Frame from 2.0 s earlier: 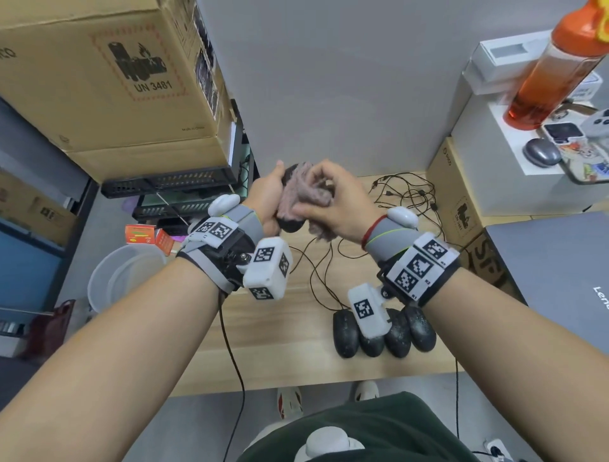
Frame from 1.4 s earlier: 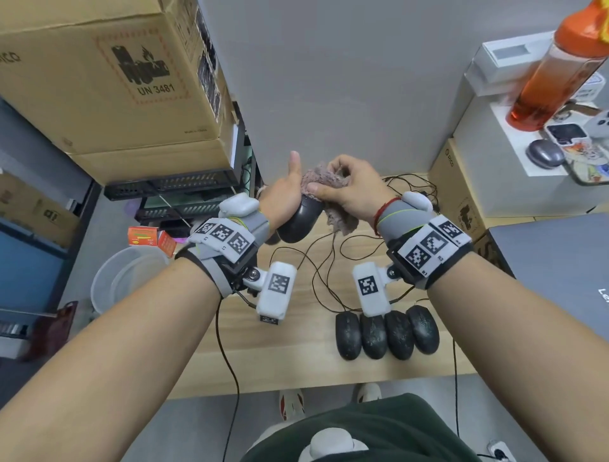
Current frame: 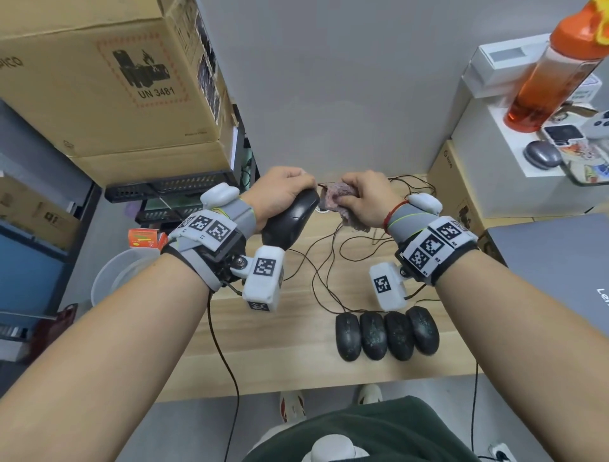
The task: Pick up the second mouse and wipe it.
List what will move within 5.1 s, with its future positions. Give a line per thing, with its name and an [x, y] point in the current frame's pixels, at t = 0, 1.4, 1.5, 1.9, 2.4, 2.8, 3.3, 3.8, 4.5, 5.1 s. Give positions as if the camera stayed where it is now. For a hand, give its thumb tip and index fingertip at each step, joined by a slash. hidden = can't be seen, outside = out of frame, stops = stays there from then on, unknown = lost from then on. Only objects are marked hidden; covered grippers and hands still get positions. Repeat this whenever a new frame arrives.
black wired mouse: [290, 218] [294, 216] [284, 213] [261, 208] [295, 223] [296, 216] [262, 201] [296, 221] [298, 229] [283, 211]
small mauve cloth: [338, 201] [342, 204] [359, 207] [403, 210] [329, 188] [331, 202] [388, 214] [350, 166] [344, 183] [373, 217]
left hand: [315, 187]/[310, 196] [293, 153]/[321, 180] [282, 150]/[309, 177] [263, 146]/[282, 181] [307, 160]/[303, 199] [307, 171]/[312, 183] [266, 154]/[271, 167] [313, 154]/[313, 193] [326, 190]/[325, 205] [295, 164]/[296, 179]
right hand: [336, 199]/[349, 201] [341, 205]/[347, 204] [361, 217]/[362, 210] [406, 213]/[407, 214] [322, 188]/[333, 193] [322, 202]/[327, 204] [388, 219]/[390, 219] [344, 160]/[355, 170] [341, 181]/[345, 183] [373, 218]/[380, 220]

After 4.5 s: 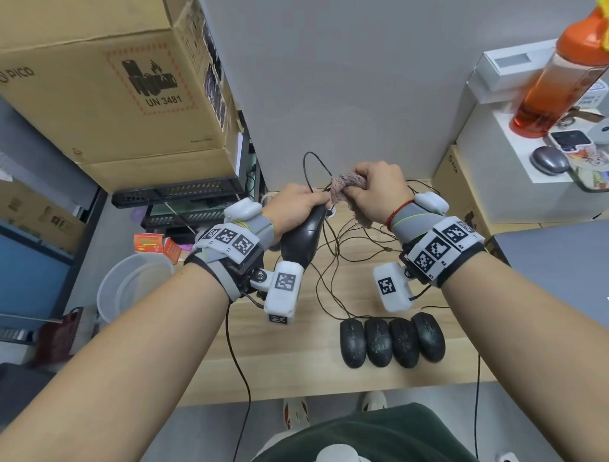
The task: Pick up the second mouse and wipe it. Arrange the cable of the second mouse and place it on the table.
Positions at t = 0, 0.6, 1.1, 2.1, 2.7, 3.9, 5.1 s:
black wired mouse: [304, 235] [289, 218] [292, 230] [310, 238] [293, 233] [267, 249] [293, 199]
small mauve cloth: [349, 190] [378, 222] [381, 212] [365, 202] [349, 227] [310, 318] [310, 318]
left hand: [331, 197]/[330, 212] [301, 171]/[302, 186] [308, 178]/[299, 203] [339, 197]/[334, 212] [316, 192]/[309, 207] [293, 204]/[291, 222] [296, 141]/[304, 164]
right hand: [346, 188]/[351, 189] [378, 224]/[385, 226] [375, 212]/[378, 217] [361, 204]/[361, 201] [346, 232]/[354, 233] [286, 238]/[295, 242] [292, 183]/[299, 169]

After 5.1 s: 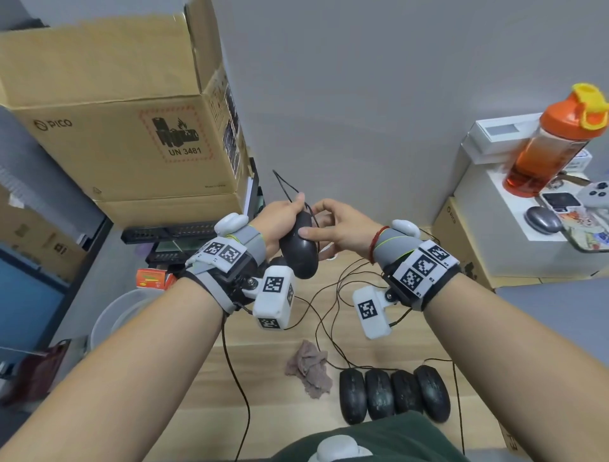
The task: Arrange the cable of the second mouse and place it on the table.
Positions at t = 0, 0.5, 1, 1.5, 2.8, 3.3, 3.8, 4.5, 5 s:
black wired mouse: [300, 247] [316, 222] [293, 222] [303, 200] [296, 212] [297, 231] [331, 241] [316, 196] [319, 231]
left hand: [305, 193]/[311, 213] [323, 205]/[325, 217] [312, 207]/[299, 220] [316, 177]/[314, 191] [302, 200]/[304, 203] [304, 243]/[303, 221] [325, 252]/[320, 224] [317, 207]/[302, 186] [320, 238]/[315, 213]
right hand: [299, 232]/[306, 219] [320, 209]/[329, 196] [350, 220]/[363, 212] [330, 206]/[323, 220] [317, 214]/[324, 222] [323, 205]/[332, 214] [328, 199]/[335, 209] [323, 224]/[321, 238] [326, 202]/[333, 217]

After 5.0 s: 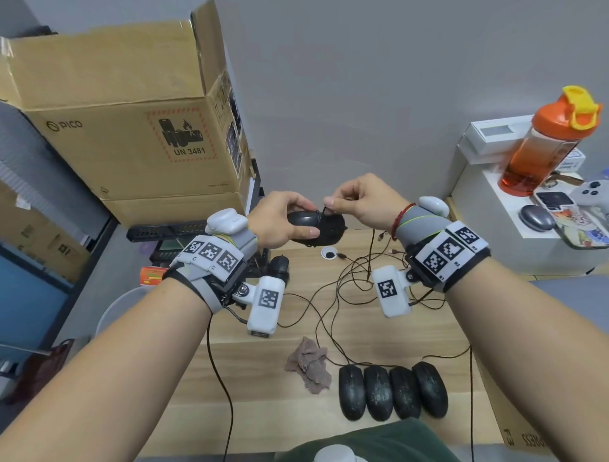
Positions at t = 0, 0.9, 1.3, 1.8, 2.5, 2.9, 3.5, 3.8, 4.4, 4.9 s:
black wired mouse: [318, 228] [310, 193] [331, 225] [323, 183] [331, 228] [319, 185] [328, 229] [335, 200] [306, 216] [336, 225]
left hand: [319, 234]/[315, 210] [314, 204]/[304, 179] [328, 233]/[329, 206] [322, 192]/[313, 171] [326, 234]/[329, 209] [320, 194]/[311, 174] [326, 236]/[326, 212] [329, 210]/[323, 186] [315, 226]/[314, 201] [329, 230]/[327, 199]
right hand: [325, 199]/[331, 213] [320, 210]/[322, 226] [334, 183]/[338, 196] [329, 211]/[322, 226] [335, 191]/[340, 202] [327, 214]/[322, 228] [329, 194]/[334, 201] [348, 212]/[354, 218] [317, 217]/[323, 229] [339, 201]/[344, 207]

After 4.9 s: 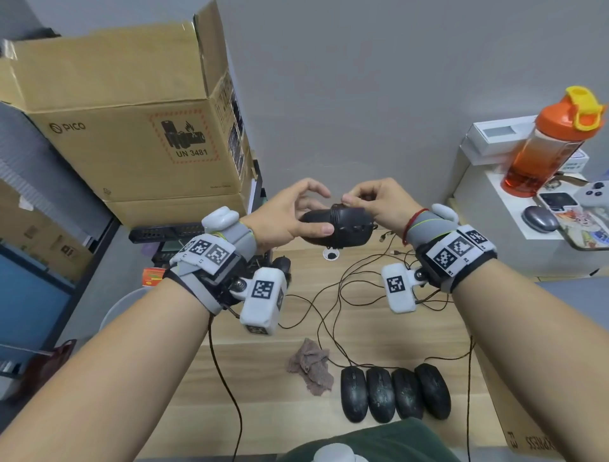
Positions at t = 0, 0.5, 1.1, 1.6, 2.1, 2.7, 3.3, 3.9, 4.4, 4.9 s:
black wired mouse: [338, 227] [324, 198] [309, 198] [312, 206] [304, 205] [314, 216] [301, 252] [275, 327] [272, 293] [286, 260]
small mauve cloth: [312, 366] [312, 366] [312, 366] [312, 366] [312, 366] [312, 366] [312, 366] [304, 357] [281, 318] [302, 285]
left hand: [331, 231]/[329, 200] [313, 187]/[318, 178] [307, 176]/[317, 197] [314, 177]/[326, 201] [298, 179]/[319, 202] [312, 180]/[334, 203] [304, 235]/[312, 243] [275, 316]/[278, 321] [278, 295]/[286, 303] [294, 256]/[296, 260]
right hand: [341, 202]/[346, 208] [331, 215]/[326, 218] [316, 216]/[326, 199] [323, 207]/[328, 202] [320, 218]/[327, 211] [320, 212]/[330, 209] [327, 245]/[330, 248] [306, 369]/[306, 363] [277, 322]/[278, 313] [302, 282]/[299, 276]

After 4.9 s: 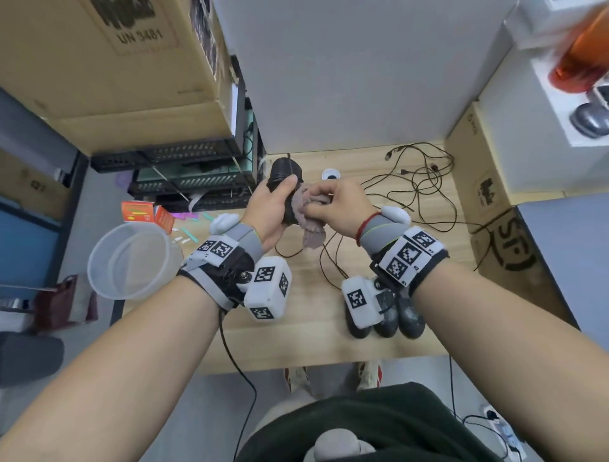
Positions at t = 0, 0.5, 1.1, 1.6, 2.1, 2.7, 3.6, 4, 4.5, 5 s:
black wired mouse: [285, 185] [289, 164] [310, 165] [317, 168] [296, 170] [287, 173] [300, 169] [303, 171] [308, 169] [310, 164]
small mauve cloth: [308, 213] [319, 211] [341, 150] [348, 136] [336, 182] [326, 255] [314, 294] stops
left hand: [294, 180]/[295, 184] [296, 155]/[300, 158] [320, 155]/[328, 155] [327, 159]/[328, 161] [303, 158]/[311, 162] [296, 162]/[295, 166] [281, 142]/[310, 154] [301, 158]/[315, 160] [308, 161]/[316, 156] [307, 152]/[320, 152]
right hand: [305, 210]/[301, 203] [312, 210]/[309, 208] [325, 154]/[323, 144] [339, 135]/[334, 125] [320, 178]/[323, 165] [316, 238]/[318, 235] [312, 193]/[317, 174] [324, 174]/[327, 162] [318, 185]/[326, 162] [314, 178]/[320, 162]

